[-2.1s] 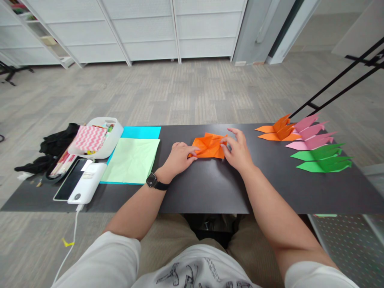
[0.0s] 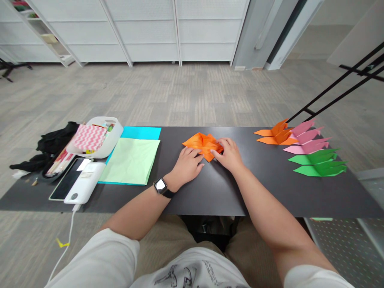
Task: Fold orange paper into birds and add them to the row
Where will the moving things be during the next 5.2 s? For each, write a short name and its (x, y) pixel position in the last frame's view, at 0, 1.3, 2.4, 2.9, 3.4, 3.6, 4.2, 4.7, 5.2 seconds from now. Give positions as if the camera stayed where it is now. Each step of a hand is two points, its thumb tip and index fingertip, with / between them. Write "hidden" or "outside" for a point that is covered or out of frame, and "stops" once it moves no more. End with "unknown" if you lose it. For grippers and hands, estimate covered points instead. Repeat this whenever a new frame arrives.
left hand: (204, 164)/(205, 158) (206, 167)/(207, 159) (205, 163)/(206, 156) (195, 157)/(194, 152) (185, 150)/(183, 148) (193, 151)/(195, 149) (203, 165)/(207, 159) stops
right hand: (213, 150)/(214, 144) (224, 145)/(234, 135) (209, 158)/(204, 158) (209, 158)/(205, 157) (210, 158)/(205, 158) (209, 158)/(204, 158) (212, 157)/(209, 157) (229, 147)/(228, 149) (211, 156)/(206, 154)

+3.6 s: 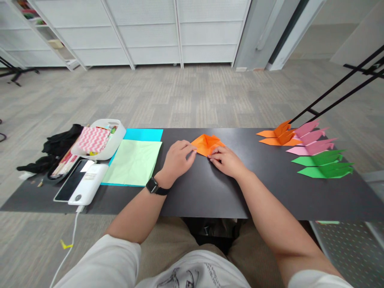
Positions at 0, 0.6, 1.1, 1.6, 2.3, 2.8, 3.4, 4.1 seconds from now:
orange origami paper: (206, 145) (206, 145) (208, 147) (206, 143) (206, 146) (207, 145) (205, 155) (208, 160)
left hand: (195, 153)/(197, 150) (205, 167)/(209, 160) (204, 167)/(209, 160) (207, 166)/(211, 159) (203, 164)/(202, 153) (203, 159)/(202, 154) (196, 154)/(199, 154) (200, 160)/(203, 157)
right hand: (211, 159)/(206, 159) (214, 159)/(211, 159) (231, 149)/(230, 150) (213, 158)/(208, 155) (213, 159)/(209, 156) (213, 159)/(209, 156) (215, 160)/(212, 162) (215, 161)/(214, 164)

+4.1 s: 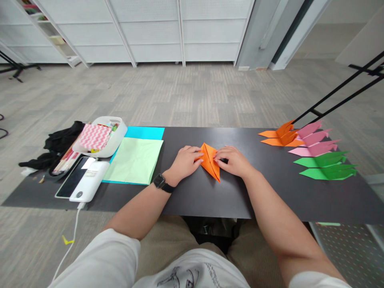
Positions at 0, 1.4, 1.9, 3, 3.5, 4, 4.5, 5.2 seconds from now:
orange origami paper: (209, 160) (207, 147) (208, 148) (209, 147) (209, 147) (208, 147) (208, 147) (211, 153)
left hand: (201, 160)/(205, 157) (206, 162)/(206, 157) (208, 166)/(208, 158) (201, 157)/(203, 155) (207, 166)/(211, 162) stops
right hand: (217, 161)/(215, 164) (214, 159)/(209, 158) (213, 160)/(209, 160) (213, 160)/(210, 161) (216, 159)/(212, 159) (228, 154)/(224, 155) (234, 152)/(231, 152) (226, 151)/(220, 147)

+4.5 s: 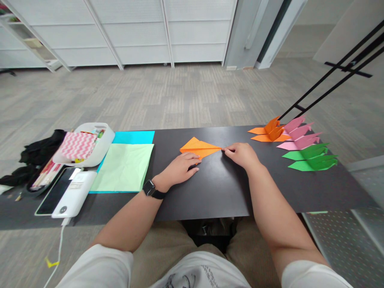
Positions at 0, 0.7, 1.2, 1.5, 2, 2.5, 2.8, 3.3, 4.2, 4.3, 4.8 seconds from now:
orange origami paper: (199, 148) (203, 153) (201, 155) (202, 157) (202, 156) (204, 154) (206, 138) (193, 145) (202, 159) (203, 159) (195, 154)
left hand: (198, 169)/(203, 163) (198, 168)/(203, 163) (196, 165)/(199, 163) (192, 164)/(201, 161) (201, 167)/(204, 160) (198, 163)/(202, 152) (193, 151)/(182, 136) (194, 153)/(191, 146) (189, 161)/(199, 156) (193, 161)/(198, 158) (193, 159)/(196, 156)
right hand: (225, 151)/(222, 151) (217, 151)/(212, 147) (215, 156)/(205, 157) (213, 155)/(204, 154) (215, 152)/(210, 147) (215, 149)/(215, 150) (219, 142)/(222, 144) (217, 147)/(216, 145) (211, 156)/(207, 156) (212, 157)/(207, 155) (209, 164)/(202, 161)

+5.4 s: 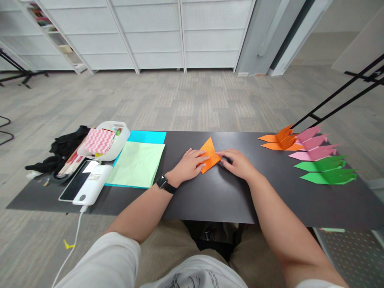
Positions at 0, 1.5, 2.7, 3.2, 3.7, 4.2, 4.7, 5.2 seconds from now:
left hand: (204, 164)/(210, 160) (205, 168)/(210, 163) (208, 169)/(211, 161) (209, 173)/(211, 161) stops
right hand: (222, 162)/(214, 157) (216, 160)/(215, 158) (217, 159)/(218, 158) (216, 158)/(217, 158) (215, 157)/(217, 156) (215, 158)/(217, 151) (213, 164)/(217, 148) (218, 158)/(224, 145)

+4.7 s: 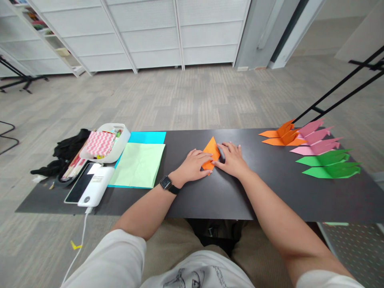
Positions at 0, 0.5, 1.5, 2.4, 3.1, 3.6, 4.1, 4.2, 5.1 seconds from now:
left hand: (210, 172)/(215, 161) (210, 173)/(216, 161) (211, 181)/(212, 173) (200, 162)/(205, 157) (200, 161)/(205, 160) (203, 162)/(203, 160) (203, 161)/(201, 160) (203, 161)/(201, 160) (204, 162)/(208, 161)
right hand: (213, 162)/(217, 145) (218, 155)/(224, 143) (219, 155)/(223, 144) (221, 154)/(216, 154) (217, 159)/(211, 160) (214, 163)/(209, 162) (214, 165)/(209, 160) (214, 165)/(209, 158) (215, 162)/(210, 159)

